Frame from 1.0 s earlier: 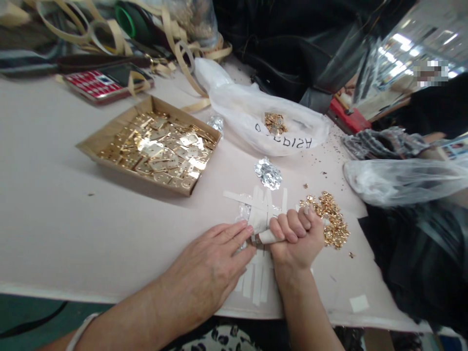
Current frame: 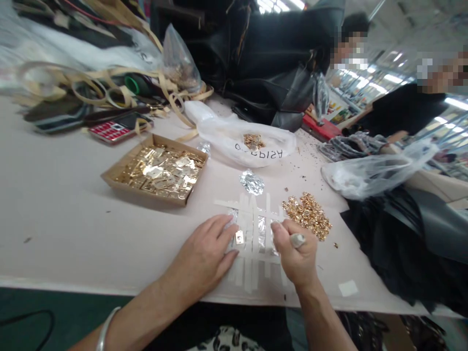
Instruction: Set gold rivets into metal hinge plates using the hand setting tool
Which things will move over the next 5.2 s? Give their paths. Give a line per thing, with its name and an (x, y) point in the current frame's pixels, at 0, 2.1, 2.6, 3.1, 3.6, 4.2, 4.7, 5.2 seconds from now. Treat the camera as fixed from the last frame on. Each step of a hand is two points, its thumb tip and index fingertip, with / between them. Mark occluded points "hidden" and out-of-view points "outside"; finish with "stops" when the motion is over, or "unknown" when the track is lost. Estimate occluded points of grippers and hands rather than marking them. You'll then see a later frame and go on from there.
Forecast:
tape-wrapped hand setting tool: (292, 237) (290, 255) stops
gold hinge plate: hidden hidden hidden (156, 153) (236, 221) (247, 231) (244, 233) (244, 235)
small gold rivet: hidden hidden hidden hidden (252, 236) (250, 239) (245, 242) (246, 241)
left hand: (233, 247)/(239, 233) (151, 178)/(141, 179) (154, 179)/(143, 178) (162, 159)/(153, 170) (237, 217)/(230, 225) (239, 244)/(245, 246) (246, 241)/(243, 238) (241, 243)/(241, 233)

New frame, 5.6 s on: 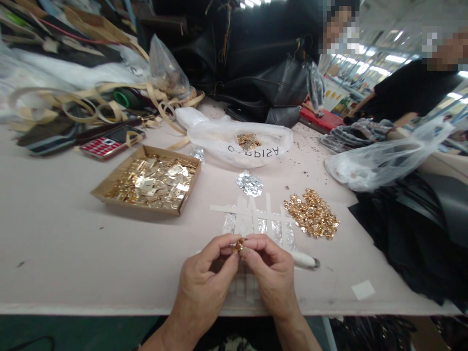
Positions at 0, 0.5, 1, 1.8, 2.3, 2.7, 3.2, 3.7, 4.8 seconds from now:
small silver backing washer: hidden hidden hidden hidden hidden hidden hidden (251, 197) (236, 239)
left hand: (237, 253)/(240, 243) (235, 253)/(242, 245) (233, 251)/(242, 239) (223, 260)/(245, 250) (220, 261)/(241, 251) (222, 262)/(242, 250) (223, 259)/(243, 249) (223, 260)/(243, 249) (227, 262)/(245, 249)
right hand: (244, 250)/(242, 250) (245, 250)/(244, 252) (248, 245)/(248, 241) (266, 218)/(260, 214) (257, 194)/(251, 190) (259, 196)/(250, 196) (264, 202)/(257, 198) (258, 202)/(250, 197) (243, 241)/(229, 234)

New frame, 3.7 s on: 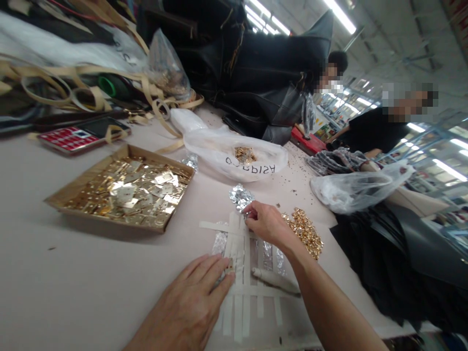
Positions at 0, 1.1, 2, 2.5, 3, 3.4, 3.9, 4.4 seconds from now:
tape-wrapped hand setting tool: (276, 281) (276, 281) (276, 281) (276, 281) (276, 281) (276, 279) (275, 276) (276, 260)
small silver backing washer: (244, 214) (228, 263) (230, 257) (229, 265) (230, 263) (229, 267) hidden hidden
right hand: (252, 221)/(243, 214) (236, 266)/(221, 257) (243, 260)/(232, 258) (235, 267)/(233, 272) (235, 267)/(229, 266) (236, 266)/(227, 270) (273, 286)/(269, 270) (298, 238)/(291, 240)

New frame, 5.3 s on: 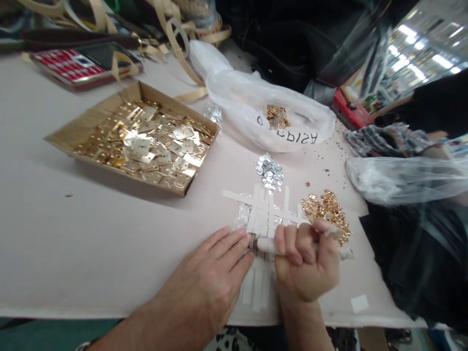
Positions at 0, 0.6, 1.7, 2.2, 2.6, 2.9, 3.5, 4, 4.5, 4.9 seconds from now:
tape-wrapped hand setting tool: (300, 249) (307, 257) (327, 262) (366, 304) (321, 260) (308, 249) (304, 243) (377, 286) (300, 249) (295, 254)
gold hinge plate: (250, 243) (252, 244) (257, 245) (266, 251) (267, 251) (264, 247) (257, 246) (259, 248) (260, 247) (263, 245)
left hand: (246, 272)/(256, 257) (243, 269)/(257, 257) (238, 252)/(259, 243) (260, 260)/(252, 263) (251, 275)/(262, 265) (248, 270)/(262, 260) (250, 271)/(260, 258) (244, 268)/(248, 269) (251, 253)/(259, 234) (260, 248)/(257, 242)
right hand: (332, 229)/(318, 228) (340, 232)/(322, 232) (321, 225)/(303, 230) (373, 264)/(356, 268) (348, 231)/(332, 231) (333, 221)/(323, 223) (331, 218)/(321, 222) (356, 249)/(330, 253) (282, 247)/(284, 239) (316, 250)/(312, 240)

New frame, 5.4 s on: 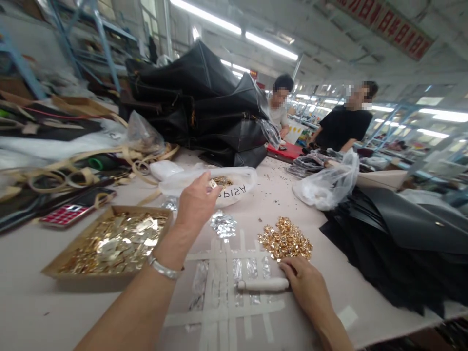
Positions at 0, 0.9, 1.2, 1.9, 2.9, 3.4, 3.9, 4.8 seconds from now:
gold hinge plate: hidden hidden (106, 251) (201, 295) (215, 298) hidden hidden (211, 301)
small gold rivet: hidden hidden hidden (208, 308) (216, 302) hidden hidden hidden
left hand: (218, 189)/(216, 182) (102, 259)/(110, 259) (104, 255)/(109, 257) (198, 290)/(206, 281) (206, 306)/(216, 306) unknown
right hand: (285, 265)/(281, 267) (290, 274)/(293, 268) (291, 278)/(292, 270) (213, 308)/(209, 306) (215, 305)/(214, 307) unknown

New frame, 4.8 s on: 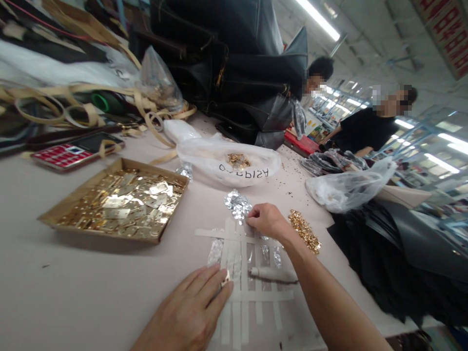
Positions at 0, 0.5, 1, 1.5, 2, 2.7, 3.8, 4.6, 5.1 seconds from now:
tape-wrapped hand setting tool: (273, 275) (273, 275) (273, 275) (278, 268) (269, 264) (266, 265) (255, 274) (294, 291) (271, 268)
gold hinge plate: (226, 279) (228, 281) (226, 282) (228, 278) (228, 280) (228, 282) (225, 283) (235, 281) (236, 284)
small silver backing washer: (247, 219) (227, 276) (225, 278) hidden hidden hidden hidden hidden hidden
left hand: (209, 303)/(232, 287) (212, 306)/(235, 286) (212, 308)/(235, 287) (220, 311)/(233, 289) (216, 313)/(232, 291) (222, 320)/(231, 294) (214, 314)/(229, 298) (235, 287)/(230, 287) (230, 318)/(241, 298)
right hand: (252, 221)/(249, 222) (237, 275)/(227, 281) (236, 273)/(229, 277) (273, 267)/(269, 262) (292, 234)/(290, 258) (278, 232)/(280, 260) (254, 254)/(255, 291) (308, 269)/(308, 306) (300, 238)/(295, 263)

